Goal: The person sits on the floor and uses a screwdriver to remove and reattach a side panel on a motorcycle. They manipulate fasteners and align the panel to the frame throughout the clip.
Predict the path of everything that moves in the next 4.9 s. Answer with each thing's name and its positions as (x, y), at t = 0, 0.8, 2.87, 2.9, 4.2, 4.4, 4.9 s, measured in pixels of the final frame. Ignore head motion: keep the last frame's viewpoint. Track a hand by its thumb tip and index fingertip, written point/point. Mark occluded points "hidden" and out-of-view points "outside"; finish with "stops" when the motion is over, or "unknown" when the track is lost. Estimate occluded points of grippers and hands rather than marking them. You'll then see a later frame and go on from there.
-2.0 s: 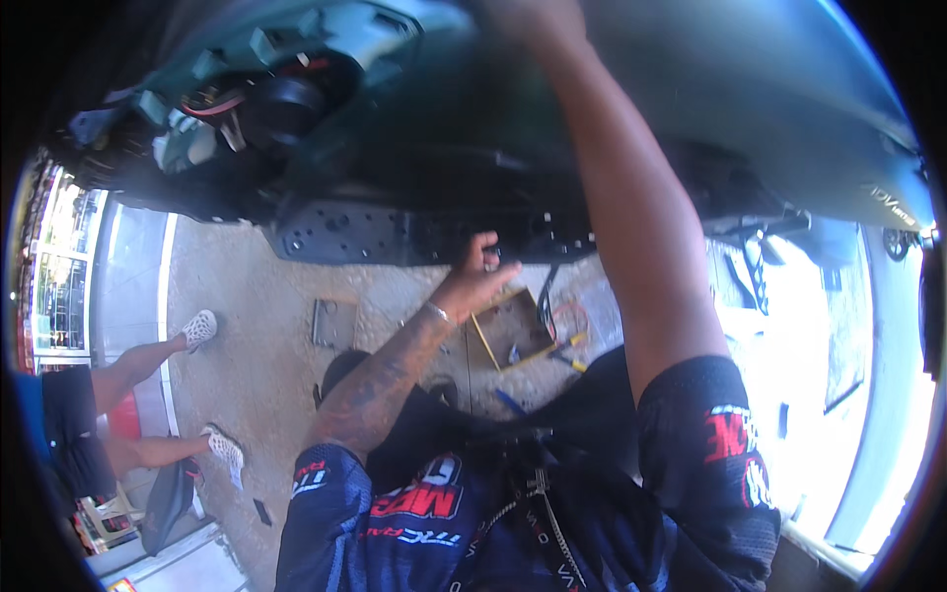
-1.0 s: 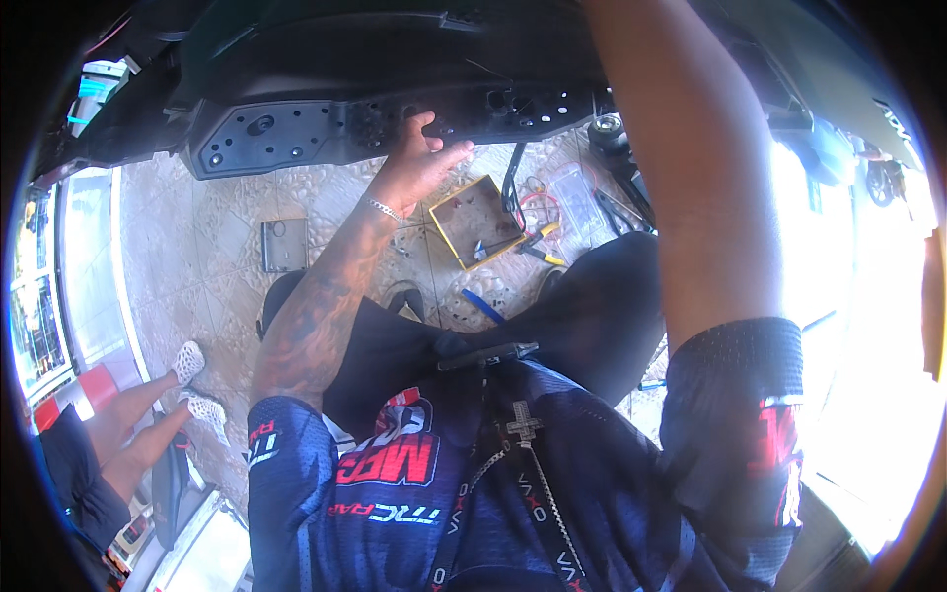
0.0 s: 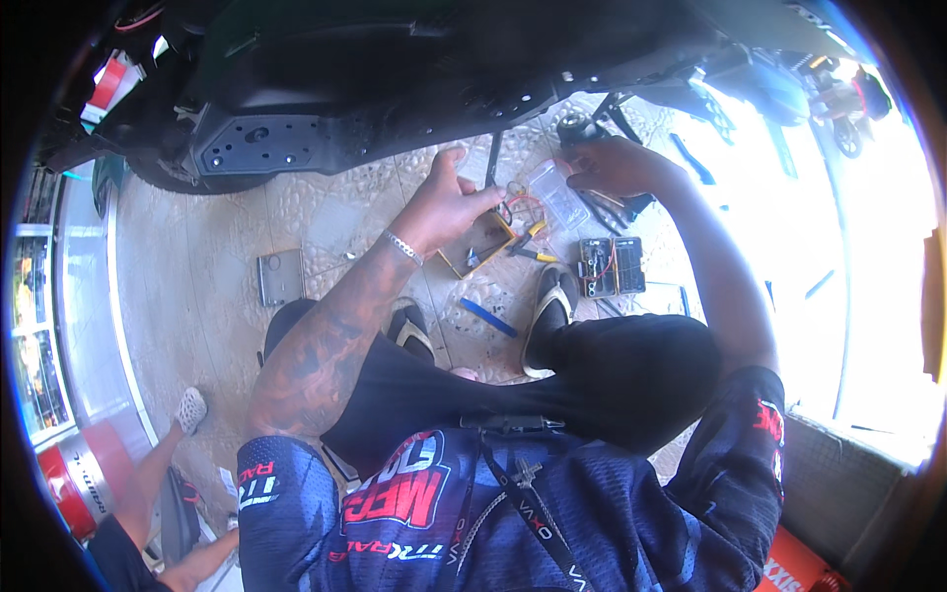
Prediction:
silver motorcycle side panel: (678, 157) (678, 157) (737, 194) (744, 199) (678, 36) (679, 49) (664, 54)
left hand: (502, 192)/(458, 157) (485, 213)/(446, 173) (472, 226)/(433, 194) (474, 225)/(435, 192) (514, 140)/(459, 101) (516, 138)/(458, 99) (515, 138)/(485, 101)
right hand: (571, 185)/(568, 158) (571, 144)/(561, 101) (699, 231)/(711, 222) (702, 244)/(714, 235) (550, 125)/(545, 121) (552, 119)/(539, 108) (541, 120)/(534, 115)

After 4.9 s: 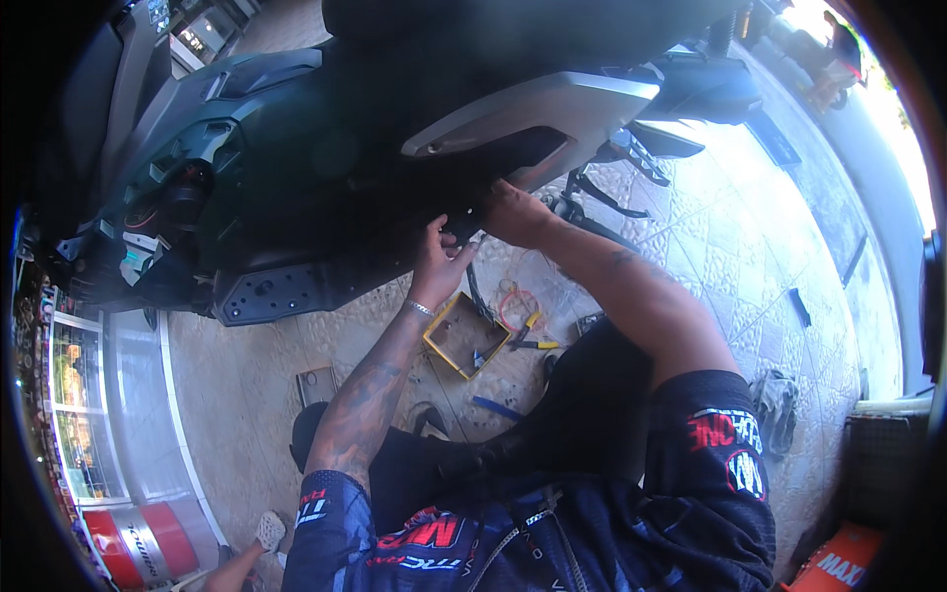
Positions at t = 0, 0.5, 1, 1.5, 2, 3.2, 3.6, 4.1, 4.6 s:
silver motorcycle side panel: (580, 114) (584, 115) (586, 125) (595, 136) (639, 234) (648, 238) (641, 227) (634, 197) (639, 210)
left hand: (474, 248)/(443, 219) (476, 253)/(465, 232) (474, 247)/(470, 232) (481, 245)/(473, 231) (490, 248)/(482, 232) (501, 246)/(472, 205) stops
right hand: (496, 223)/(490, 218) (503, 220)/(497, 216) (513, 216)/(516, 200) (520, 193)/(538, 183) (523, 216)/(523, 203) (524, 226)/(520, 220) (514, 218)/(510, 210) (524, 222)/(514, 206) (511, 213)/(511, 202)

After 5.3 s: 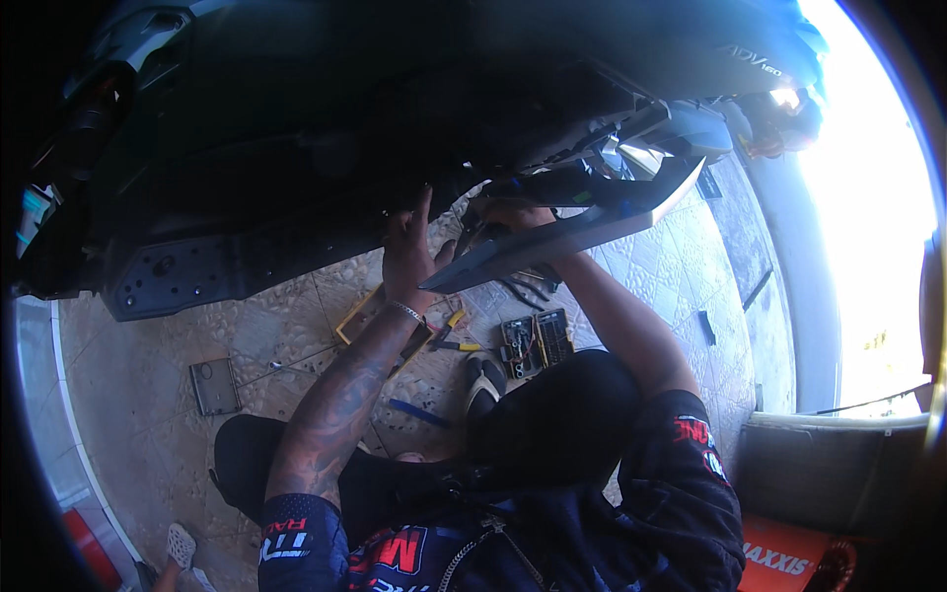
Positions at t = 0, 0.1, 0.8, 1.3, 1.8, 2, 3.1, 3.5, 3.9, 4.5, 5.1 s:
silver motorcycle side panel: (604, 212) (603, 212) (584, 198) (583, 201) (574, 185) (580, 189) (577, 127) (574, 116) (561, 184) (573, 170) (589, 209)
left hand: (449, 246)/(427, 187) (449, 246)/(426, 187) (450, 248)/(422, 188) (450, 247)/(421, 189) (450, 244)/(424, 187) (449, 244)/(423, 188) (448, 241)/(420, 191) (446, 249)/(428, 208) stops
right hand: (492, 228)/(484, 214) (492, 231)/(483, 216) (486, 212)/(475, 206) (490, 212)/(476, 205) (487, 206)/(473, 198) (487, 206)/(473, 198) (475, 193)/(471, 189) (464, 182)/(467, 179) (480, 201)/(476, 196) (484, 206)/(474, 196) (488, 233)/(479, 222)

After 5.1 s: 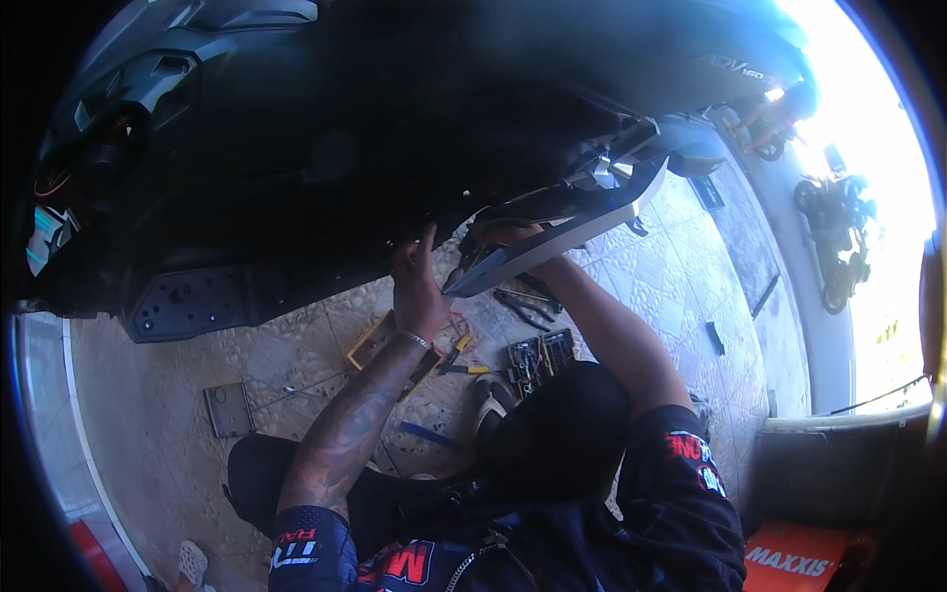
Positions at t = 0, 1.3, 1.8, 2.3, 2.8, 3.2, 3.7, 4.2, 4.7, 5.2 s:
silver motorcycle side panel: (584, 222) (571, 155) (555, 130) (513, 122) (518, 119) (517, 120) (518, 123) stops
left hand: (453, 276)/(429, 225) (463, 272)/(429, 218) (451, 255)/(423, 206) (431, 238)/(413, 203) (434, 249)/(425, 220) (432, 246)/(424, 220) (428, 235)/(423, 215) (430, 234)/(424, 213) (419, 254)/(420, 217) (415, 254)/(417, 227)
right hand: (490, 251)/(480, 241) (481, 216)/(477, 212) (461, 200)/(464, 198) (450, 174)/(464, 180) (454, 183)/(470, 188) (452, 181)/(469, 192) (451, 192)/(467, 195) (452, 189)/(475, 193) (448, 185)/(457, 199) (449, 190)/(455, 202)

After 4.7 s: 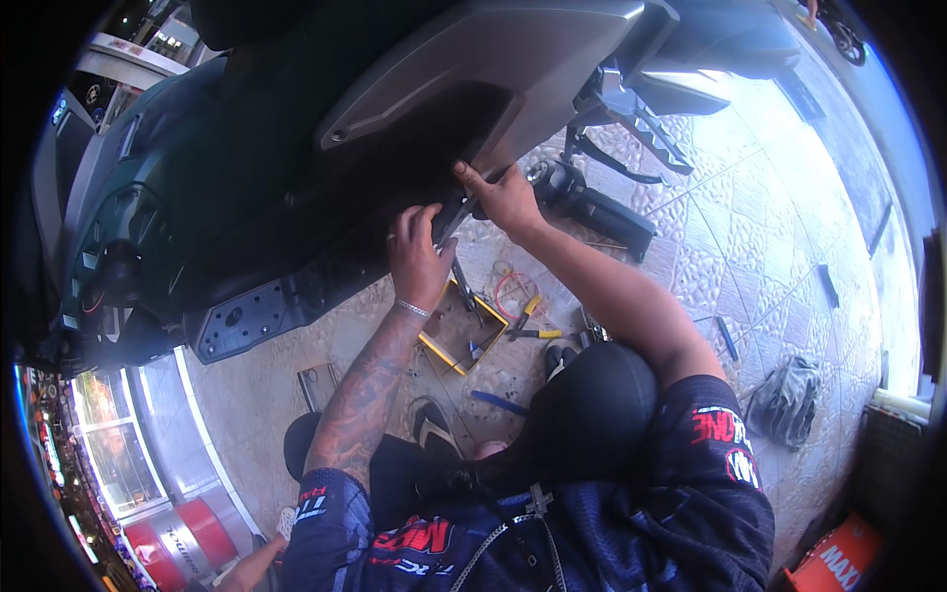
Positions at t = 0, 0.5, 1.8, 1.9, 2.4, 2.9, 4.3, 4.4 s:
silver motorcycle side panel: (525, 71) (532, 68) (538, 74) (545, 79) (548, 81) (558, 81) stops
left hand: (451, 244)/(437, 208) (446, 246)/(436, 219) (451, 253)/(439, 224) (452, 252)/(439, 223) (454, 252)/(439, 226) stops
right hand: (454, 168)/(484, 172) (458, 172)/(482, 176) (465, 192)/(481, 189) (464, 190)/(477, 188) (468, 192)/(479, 190) (464, 190)/(487, 185) (477, 181)/(530, 169) (477, 179)/(530, 168)

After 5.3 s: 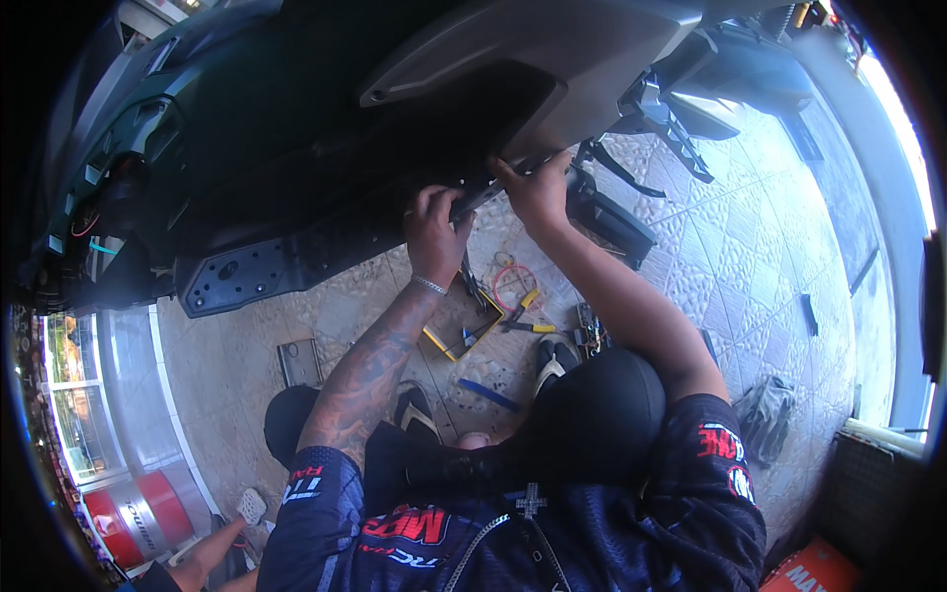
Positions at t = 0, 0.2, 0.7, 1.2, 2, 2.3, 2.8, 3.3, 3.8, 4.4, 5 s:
silver motorcycle side panel: (574, 56) (575, 58) (580, 63) (583, 66) (598, 82) (613, 91) (613, 97) (612, 90) (597, 80) (611, 80) (609, 89)
right hand: (494, 160)/(546, 150) (495, 162)/(540, 156) (496, 167)/(550, 159) (481, 194)/(542, 162) (490, 196)/(538, 168) (490, 197)/(535, 168) (489, 195)/(532, 160) (488, 197)/(510, 165) (489, 196)/(502, 173) (504, 183)/(529, 161) (503, 181)/(540, 157)

